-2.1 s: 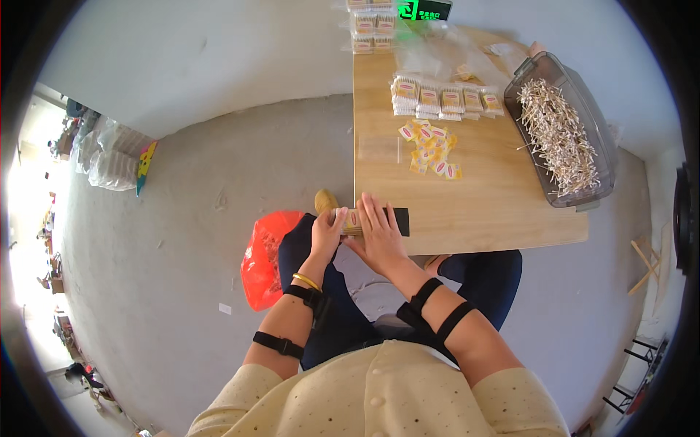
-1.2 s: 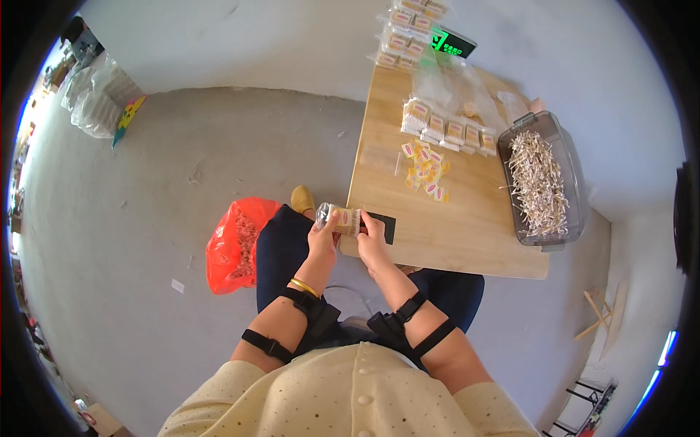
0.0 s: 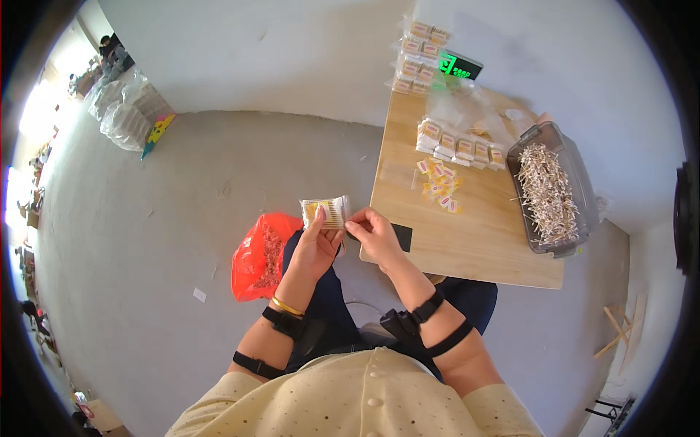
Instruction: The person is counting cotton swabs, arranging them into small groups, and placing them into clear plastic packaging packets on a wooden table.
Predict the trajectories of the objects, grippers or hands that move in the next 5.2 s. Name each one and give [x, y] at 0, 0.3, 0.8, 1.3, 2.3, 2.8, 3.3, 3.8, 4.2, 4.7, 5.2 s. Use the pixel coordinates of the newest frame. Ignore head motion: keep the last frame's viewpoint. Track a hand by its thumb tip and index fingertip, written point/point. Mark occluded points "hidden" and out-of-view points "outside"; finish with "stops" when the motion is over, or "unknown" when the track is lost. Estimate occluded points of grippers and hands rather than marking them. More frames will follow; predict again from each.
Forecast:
clear packet of cotton swabs: [325, 213] [383, 237] [424, 264] [431, 263] [427, 262] [426, 256] [419, 247] [411, 256] [412, 250] [423, 251] [466, 272]
left hand: [319, 211]/[329, 207] [373, 237]/[371, 213] [418, 250]/[419, 238] [424, 248]/[422, 245] [423, 244]/[421, 242] [427, 246]/[425, 243] [421, 241]/[410, 243] [412, 250]/[403, 241] [417, 239]/[408, 232] [426, 266]/[421, 252] [472, 284]/[479, 265]
right hand: [348, 224]/[350, 223] [402, 233]/[403, 229] [440, 252]/[438, 247] [446, 251]/[443, 246] [441, 247]/[440, 245] [435, 248]/[437, 245] [427, 244]/[431, 249] [414, 254]/[425, 259] [417, 246]/[427, 247] [444, 244]/[441, 245] [463, 276]/[464, 267]

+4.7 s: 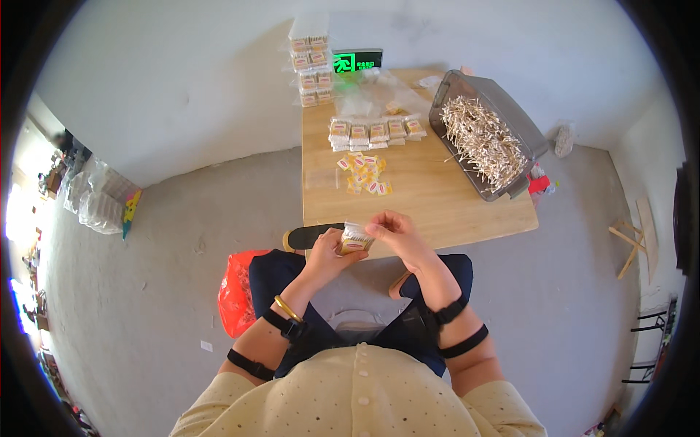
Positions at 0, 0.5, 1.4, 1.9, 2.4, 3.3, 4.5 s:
clear packet of cotton swabs: [354, 239] [372, 241] [381, 256] [385, 265] [391, 275] [385, 279] [362, 265]
left hand: [364, 252]/[356, 241] [372, 250]/[372, 230] [379, 267]/[379, 236] [365, 269]/[371, 252] [375, 280]/[375, 262] [371, 282]/[368, 267] [352, 281]/[350, 261]
right hand: [368, 226]/[368, 227] [380, 247]/[378, 238] [392, 266]/[394, 243] [388, 279]/[388, 251] [391, 284]/[390, 260] [384, 288]/[393, 265] [364, 284]/[361, 252]

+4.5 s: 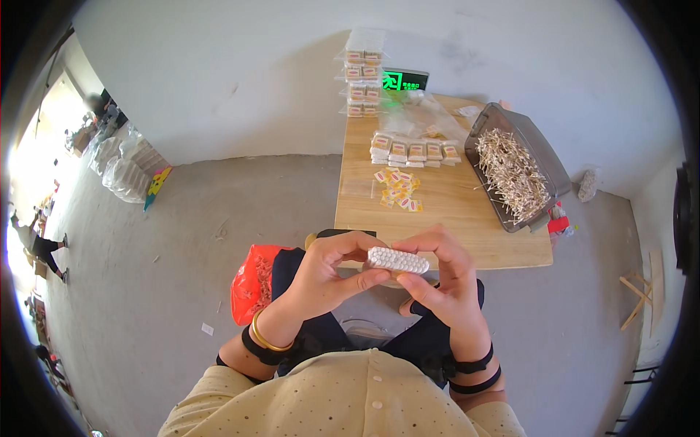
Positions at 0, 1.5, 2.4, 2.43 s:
clear packet of cotton swabs: [397, 261] [385, 265] [357, 248] [357, 248]
left hand: [385, 275]/[386, 257] [371, 270]/[370, 249] [356, 248]/[362, 239] [353, 248]/[360, 240]
right hand: [397, 279]/[399, 249] [393, 273]/[394, 249] [376, 230]/[368, 237] [374, 233]/[366, 237]

